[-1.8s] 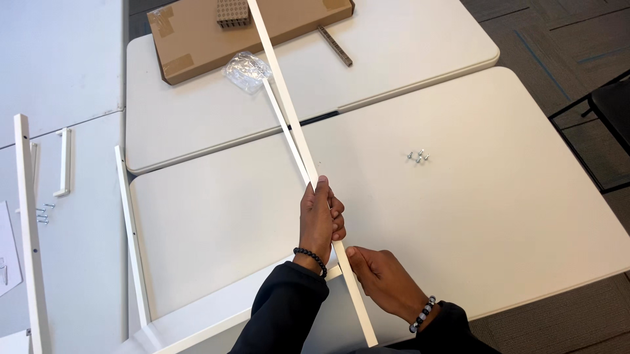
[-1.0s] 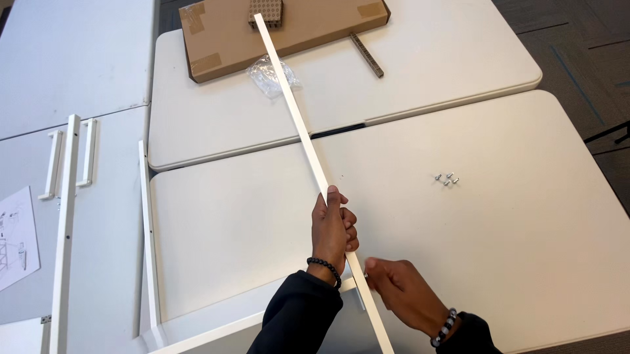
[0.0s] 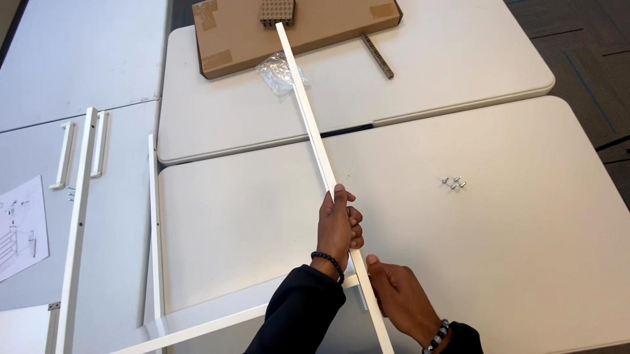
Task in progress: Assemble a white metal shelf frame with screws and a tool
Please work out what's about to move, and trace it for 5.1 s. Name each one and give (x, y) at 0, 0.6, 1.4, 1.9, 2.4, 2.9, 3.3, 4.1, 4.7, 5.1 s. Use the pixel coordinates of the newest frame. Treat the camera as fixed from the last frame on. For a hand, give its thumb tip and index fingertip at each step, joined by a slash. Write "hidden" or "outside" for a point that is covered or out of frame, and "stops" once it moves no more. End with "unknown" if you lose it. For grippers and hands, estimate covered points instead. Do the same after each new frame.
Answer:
white metal shelf frame: (241, 311) (238, 310) (240, 305) (238, 305) (238, 305) (237, 303) (238, 303) (238, 304) (217, 312) (212, 305)
left hand: (336, 184)/(351, 203) (332, 183)/(343, 205) (327, 178)/(338, 201) (327, 176)/(338, 200) (328, 176)/(339, 199) (325, 175)/(336, 197) (327, 176)/(338, 198) (329, 177)/(341, 199) (338, 186)/(342, 192) (328, 183)/(330, 183)
right hand: (369, 259)/(381, 292) (368, 270)/(362, 275) (369, 263)/(367, 276) (359, 251)/(377, 279) (363, 261)/(365, 276) (363, 262)/(359, 266) (356, 245)/(377, 274) (358, 251)/(376, 278) (352, 267)/(353, 260) (339, 265)/(338, 254)

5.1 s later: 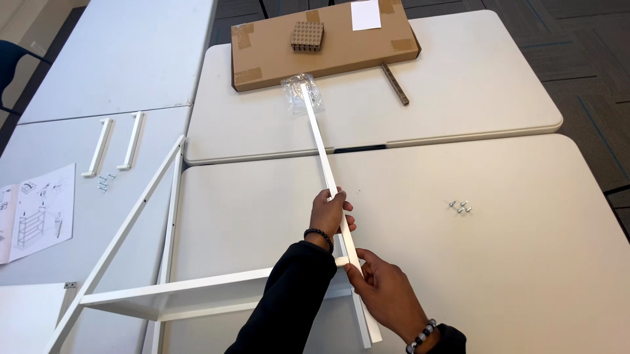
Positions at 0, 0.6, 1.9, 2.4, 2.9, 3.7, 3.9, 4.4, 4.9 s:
white metal shelf frame: (226, 292) (204, 293) (239, 288) (249, 268) (340, 186) (340, 136) (346, 134) (258, 202) (248, 226)
left hand: (342, 192)/(344, 194) (311, 217)/(315, 219) (129, 212)/(125, 189) (130, 191)/(117, 167) (143, 180)/(136, 149) (132, 160)/(136, 135) (134, 152)/(137, 128) (98, 155)/(94, 122) (98, 195)/(83, 161)
right hand: (347, 266)/(346, 259) (345, 266)/(354, 259) (333, 181)/(347, 173) (346, 168)/(362, 157) (386, 165)/(387, 159) (404, 154)/(422, 131) (407, 146)/(427, 121) (398, 142)/(420, 113) (402, 185)/(424, 155)

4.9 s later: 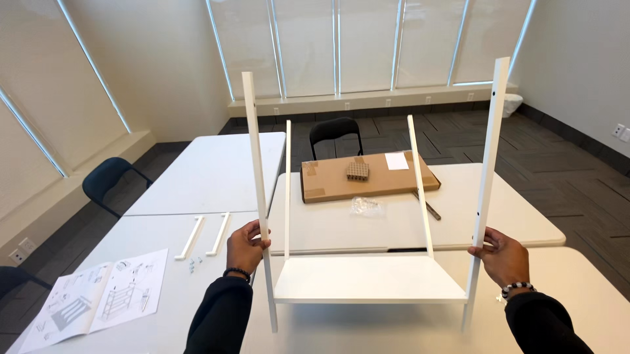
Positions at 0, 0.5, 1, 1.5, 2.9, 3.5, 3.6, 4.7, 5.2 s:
white metal shelf frame: (364, 277) (363, 285) (362, 288) (364, 296) (373, 301) stops
small metal Allen key: hidden hidden hidden hidden hidden hidden hidden (152, 304) (136, 291)
left hand: (268, 246)/(263, 223) (257, 297)/(258, 283) (254, 306)/(257, 309) (265, 296)/(264, 299) outside outside outside outside outside
right hand: (470, 253)/(480, 234) (492, 302)/(496, 287) (513, 320)/(514, 314) (501, 308)/(502, 305) outside outside outside (159, 305)/(158, 304) (137, 281)/(135, 283)

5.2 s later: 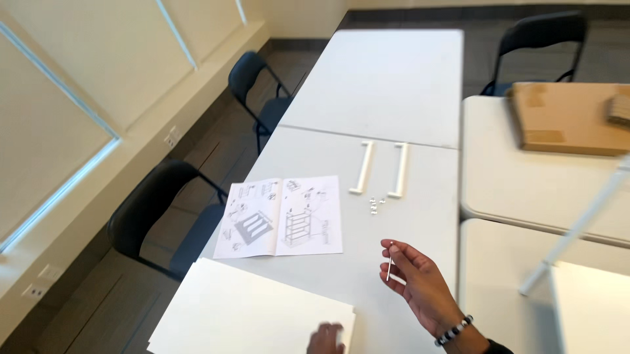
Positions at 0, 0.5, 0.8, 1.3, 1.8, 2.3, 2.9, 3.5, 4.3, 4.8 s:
white metal shelf frame: (596, 310) (596, 310) (596, 310) (596, 310) (580, 313) (598, 327) (576, 328) (586, 319) (586, 328) (587, 325)
small metal Allen key: (390, 262) outside outside outside outside outside outside outside outside outside
right hand: (392, 248)/(381, 246) outside outside outside outside outside outside outside outside outside

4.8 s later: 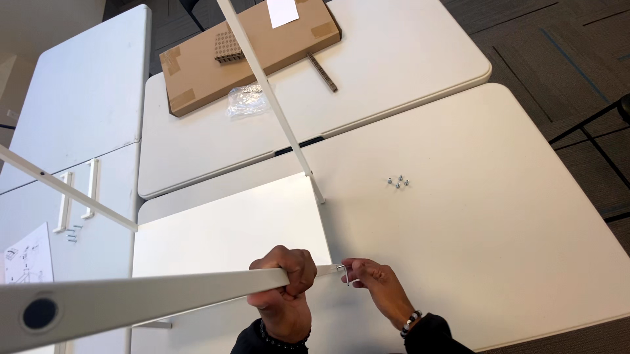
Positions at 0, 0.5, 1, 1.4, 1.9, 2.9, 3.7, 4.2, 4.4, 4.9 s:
white metal shelf frame: (231, 241) (228, 247) (225, 248) (226, 248) (222, 249) (226, 246) (237, 247) (226, 241) (230, 223) (229, 212)
small metal Allen key: (345, 273) (337, 266) (338, 265) (342, 263) (338, 251) (340, 250) (361, 241) (353, 224) (345, 213) (331, 180)
left hand: (254, 300)/(291, 285) (253, 318)/(293, 300) (254, 322)/(293, 305) (256, 321)/(294, 302) (258, 322)/(297, 301) (262, 322)/(298, 301) (285, 307)/(305, 312) (305, 141)/(286, 129) (296, 109)/(286, 102) (253, 136)/(282, 150)
right hand: (361, 262)/(344, 273) (342, 263)/(338, 265) (338, 244)/(338, 261) (336, 238)/(339, 259) (343, 254)/(334, 256) (350, 256)/(338, 258) (364, 244)/(353, 243) (353, 226)/(345, 227) (344, 215)/(336, 216) (327, 184)/(326, 181)

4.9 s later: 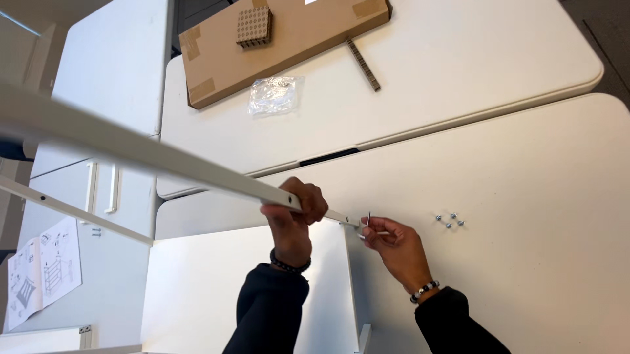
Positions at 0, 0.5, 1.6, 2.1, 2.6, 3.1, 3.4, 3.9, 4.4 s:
small metal Allen key: (368, 223) (354, 212) (355, 235) (351, 214) (349, 225) (349, 227) stops
left hand: (266, 207)/(307, 210) (263, 241)/(310, 232) (267, 245)/(312, 234) (265, 245)/(310, 233) (262, 245)/(308, 232) (268, 249)/(307, 238) (261, 249)/(307, 236) (259, 250)/(305, 236) (258, 255)/(306, 240)
right hand: (363, 230)/(361, 222) (353, 217)/(352, 209) (360, 223)/(357, 242) (372, 203)/(353, 206) (351, 228)/(342, 215) (356, 226)/(350, 227) (357, 230)/(352, 237) (352, 229)/(347, 239) (353, 228)/(347, 240)

